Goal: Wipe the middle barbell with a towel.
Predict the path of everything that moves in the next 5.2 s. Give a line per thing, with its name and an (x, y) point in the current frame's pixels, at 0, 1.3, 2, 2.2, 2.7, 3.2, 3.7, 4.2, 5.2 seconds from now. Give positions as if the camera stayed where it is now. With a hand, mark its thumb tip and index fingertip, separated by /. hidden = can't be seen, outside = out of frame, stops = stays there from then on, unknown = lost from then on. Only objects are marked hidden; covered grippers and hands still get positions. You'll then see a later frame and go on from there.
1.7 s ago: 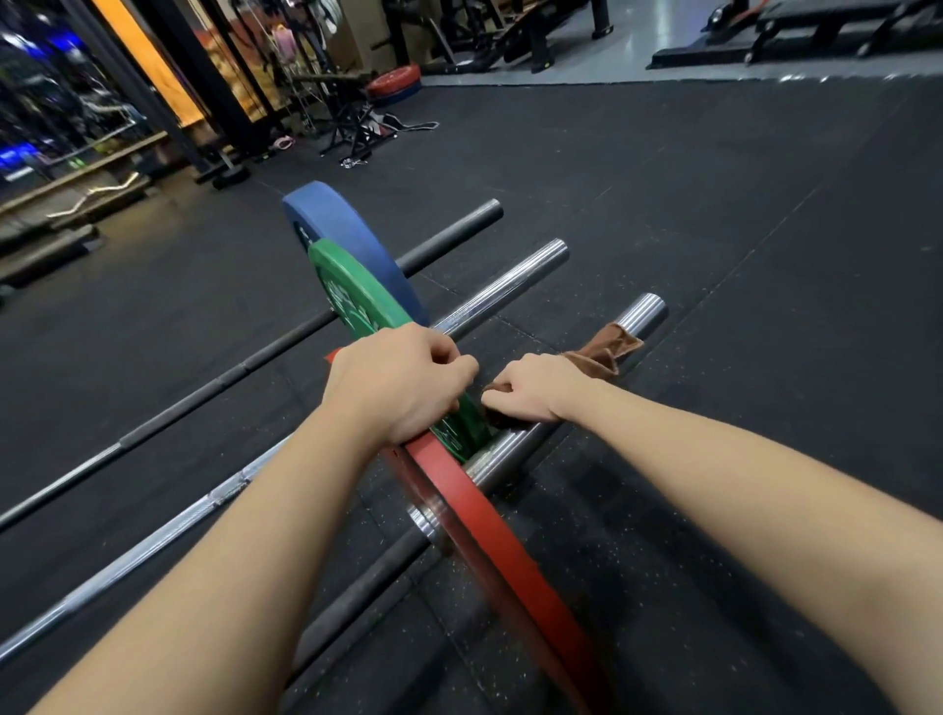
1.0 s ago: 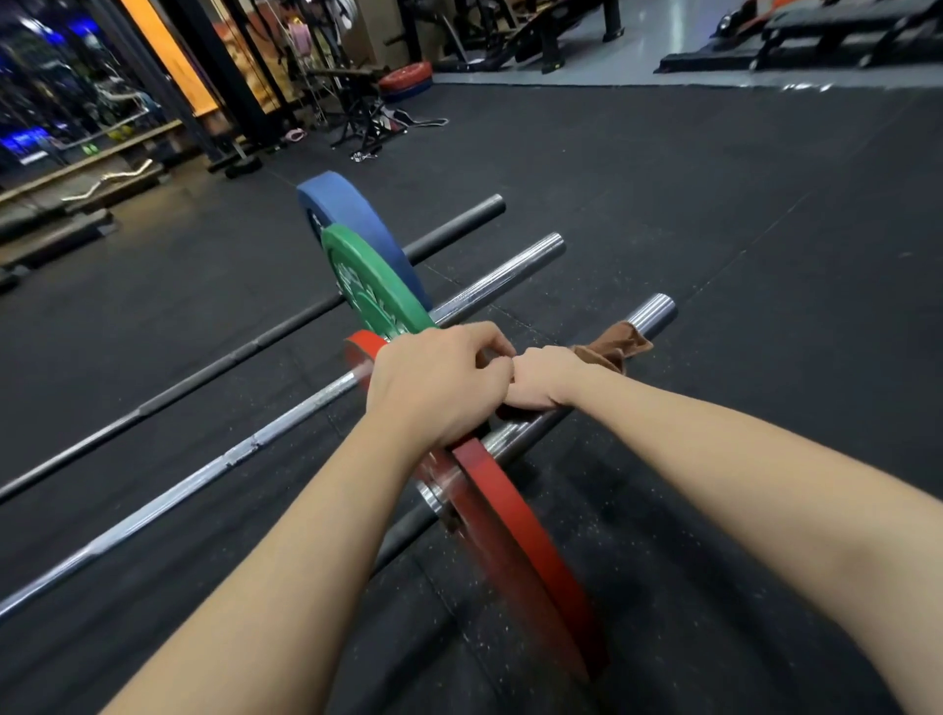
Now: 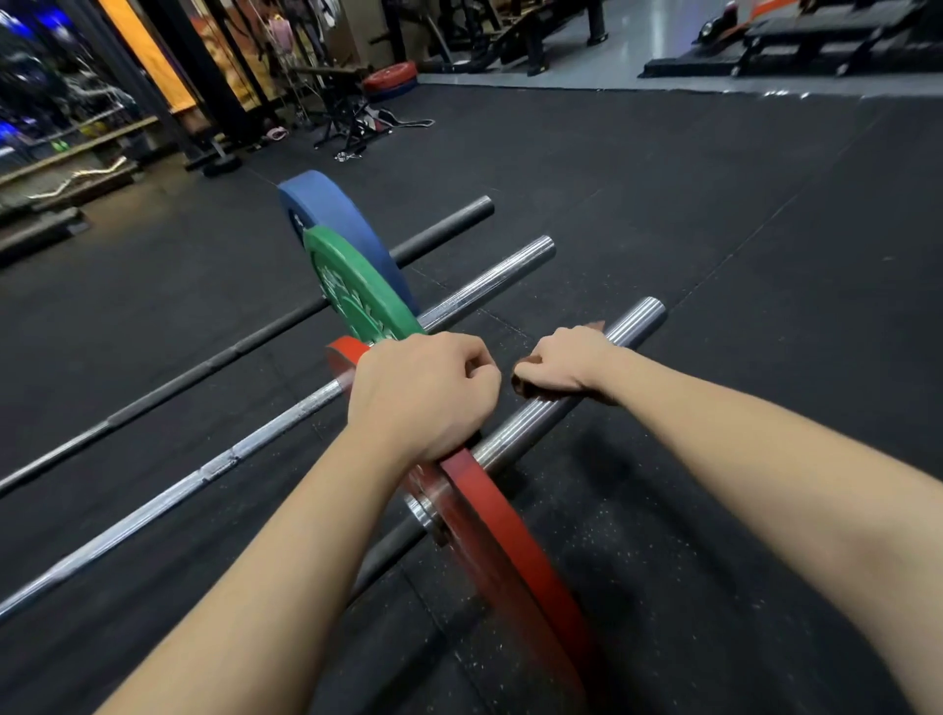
brown towel: (557, 383) (610, 335) (578, 368) (524, 409) (539, 385) (529, 405) (143, 280) hidden hidden
left hand: (480, 364)/(488, 376) (464, 350)/(475, 362) (459, 345)/(464, 362) (458, 342)/(462, 360) (441, 329)/(451, 348) (425, 316)/(450, 324) (20, 428)/(76, 437) unknown
right hand: (516, 368)/(547, 378) (626, 299)/(650, 307) (576, 344)/(577, 369) (526, 389)/(526, 416) (542, 340)/(558, 359) (524, 384)/(533, 399) outside/(104, 236) unknown

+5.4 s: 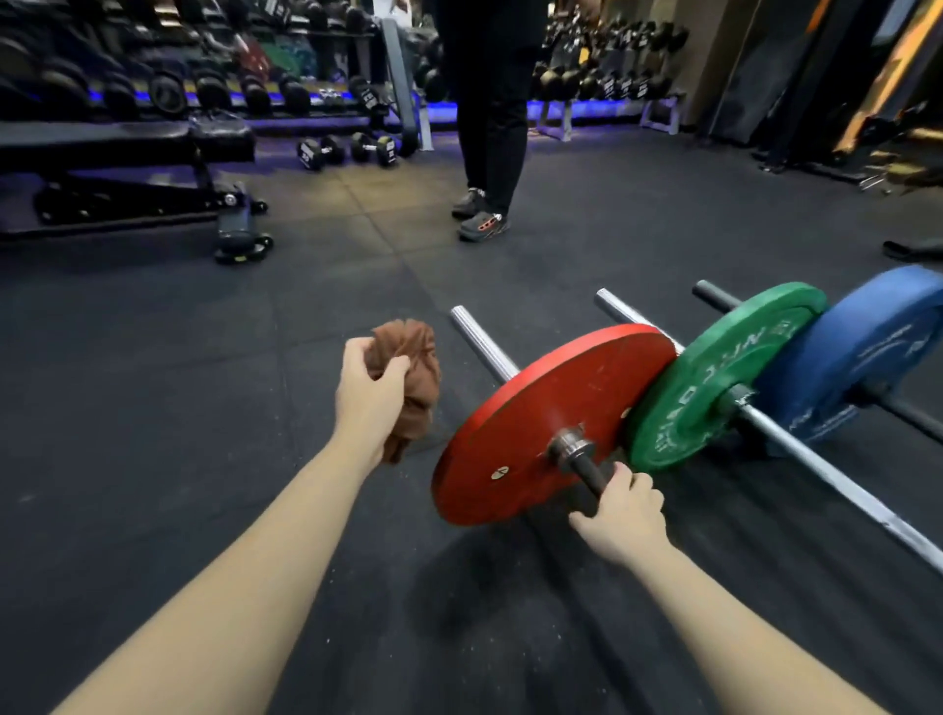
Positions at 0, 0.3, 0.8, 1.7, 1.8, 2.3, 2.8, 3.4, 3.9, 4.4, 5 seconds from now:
brown towel: (408, 383) (471, 369) (522, 403) (548, 395) (548, 397) (539, 384) (549, 392) (553, 400) (513, 352) (530, 375) (493, 329)
left hand: (403, 353)/(392, 349) (467, 361)/(459, 344) (522, 380)/(537, 402) (569, 391)/(568, 397) (574, 394)/(568, 398) (557, 364)/(540, 375) (562, 374)/(551, 372) (568, 391)/(556, 401) (525, 334)/(505, 340) (543, 355)/(525, 366) (504, 309)/(448, 315)
right hand: (568, 509)/(622, 467) (558, 480)/(588, 476) (576, 479)/(594, 478) (583, 462)/(599, 463) stops

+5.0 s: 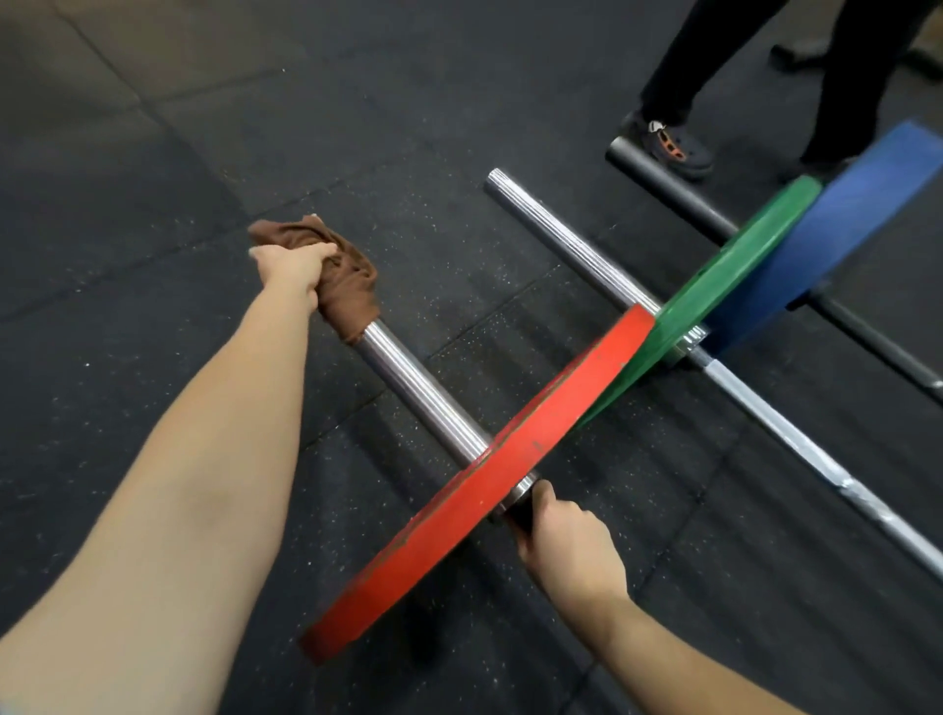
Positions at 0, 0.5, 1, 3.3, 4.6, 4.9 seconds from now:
brown towel: (333, 271) (322, 257) (314, 262) (414, 387) hidden hidden
left hand: (342, 242)/(250, 254) (311, 222)/(265, 216) (292, 217)/(257, 232) (433, 447)/(427, 455) unknown

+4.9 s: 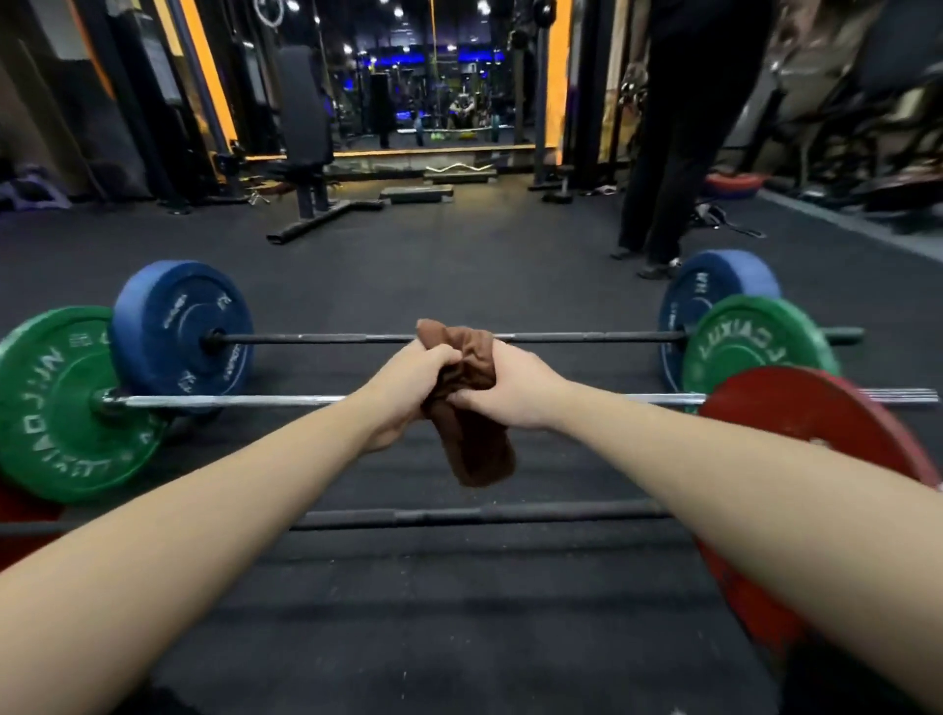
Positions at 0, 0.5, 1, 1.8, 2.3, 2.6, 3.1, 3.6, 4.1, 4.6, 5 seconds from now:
brown towel: (467, 395) (597, 405) (635, 395) (668, 406) (684, 401) (707, 441) (700, 349) (669, 397) (684, 387) (673, 382) (662, 387)
left hand: (457, 361)/(478, 354) (579, 383)/(564, 376) (575, 395)/(573, 385) (602, 399)/(572, 403) (602, 401)/(574, 402) (601, 403)/(573, 404) (603, 393)/(572, 408) (602, 393)/(572, 409) (600, 394)/(571, 408) (600, 393)/(571, 406) (594, 407)/(571, 401)
right hand: (454, 398)/(447, 347) (595, 399)/(607, 383) (646, 408)/(654, 389) (695, 406)/(691, 392) (704, 391)/(706, 389) (716, 399)/(724, 403) (729, 359)/(721, 332) (666, 388)/(676, 387) (686, 391)/(705, 379) (692, 388)/(694, 373) (658, 397)/(675, 383)

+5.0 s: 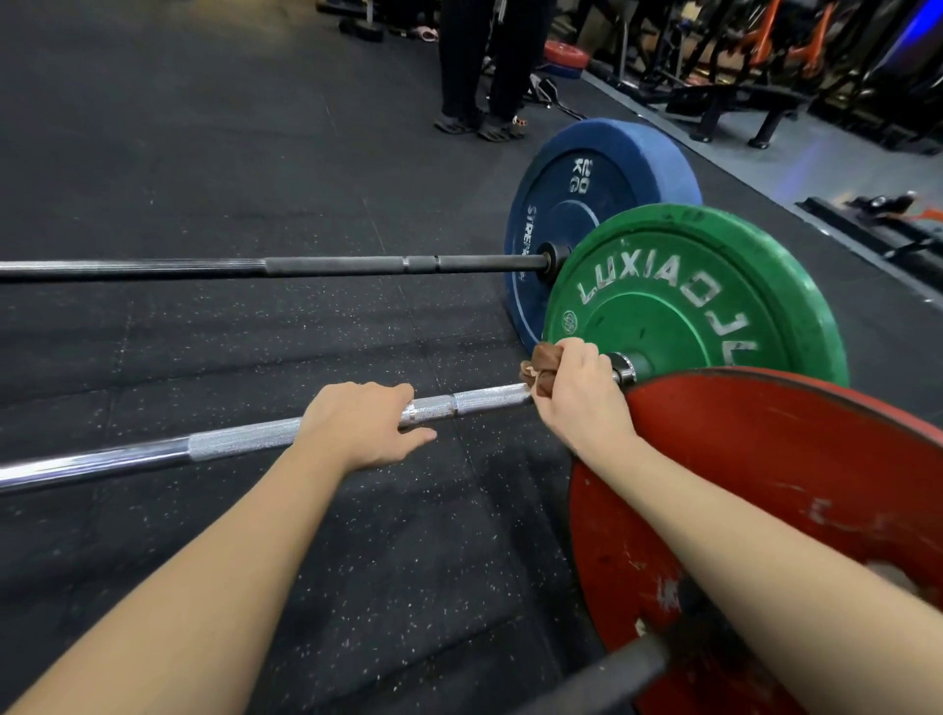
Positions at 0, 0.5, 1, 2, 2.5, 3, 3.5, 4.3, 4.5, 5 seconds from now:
brown towel: (544, 369) (496, 368) (425, 375) (523, 355) (553, 359) (499, 368) (449, 377) (473, 366) (432, 367) (425, 363)
left hand: (434, 422)/(390, 412) (419, 422)/(390, 402) (317, 435)/(292, 427) (265, 442)/(238, 434) (264, 435)/(233, 444) (265, 435)/(232, 441) (267, 435)/(234, 437) stops
right hand: (538, 386)/(565, 362) (487, 378)/(506, 360) (417, 385)/(440, 366) (511, 363)/(536, 358) (550, 356)/(575, 345) (498, 365)/(511, 350) (444, 378)/(465, 364) (469, 346)/(495, 346) (427, 373)/(453, 364) (417, 366)/(444, 356)

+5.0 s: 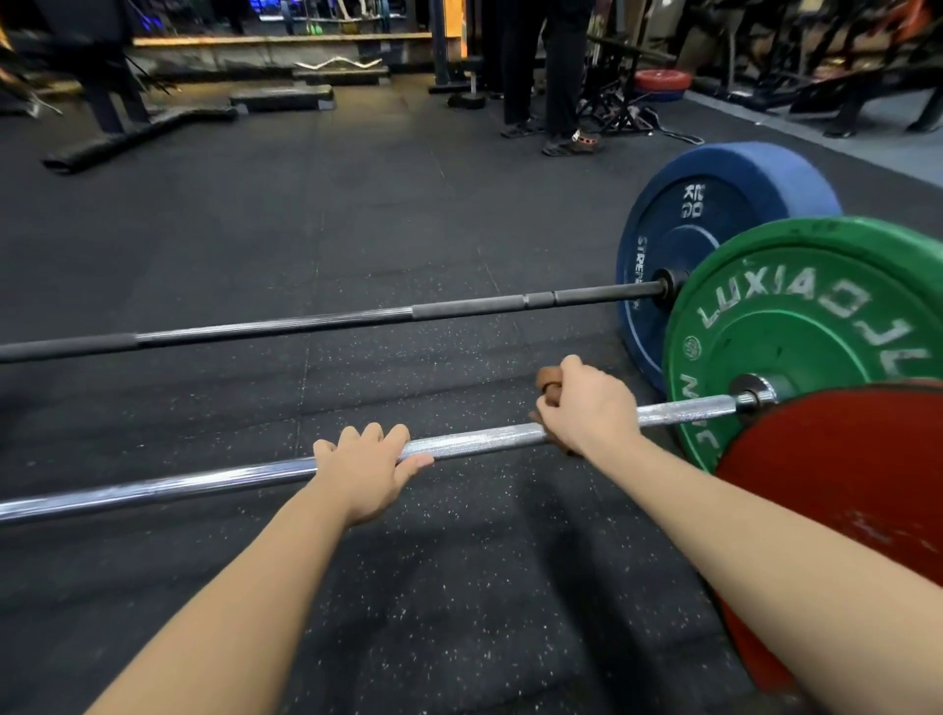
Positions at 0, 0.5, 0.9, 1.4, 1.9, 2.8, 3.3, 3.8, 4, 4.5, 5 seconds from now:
brown towel: (551, 392) (551, 390) (537, 399) (479, 420) (530, 420) (513, 423) (446, 426) (457, 433) (371, 439) (470, 425) (316, 449)
left hand: (424, 452)/(396, 450) (424, 453)/(397, 452) (423, 451)/(396, 449) (428, 461)/(403, 431) (557, 443)/(523, 384) (540, 426)/(511, 418) (467, 436)/(448, 425) (484, 447)/(466, 428) (398, 439)/(375, 433) (490, 430)/(470, 420) (338, 450)/(315, 446)
right hand: (544, 395)/(568, 385) (547, 378)/(572, 376) (532, 381)/(558, 381) (451, 405)/(492, 392) (575, 363)/(553, 367) (576, 422)/(575, 428) (587, 433)/(575, 430) (588, 433)/(583, 434) (582, 430)/(576, 431) (602, 448)/(586, 444) (586, 436)/(577, 422)

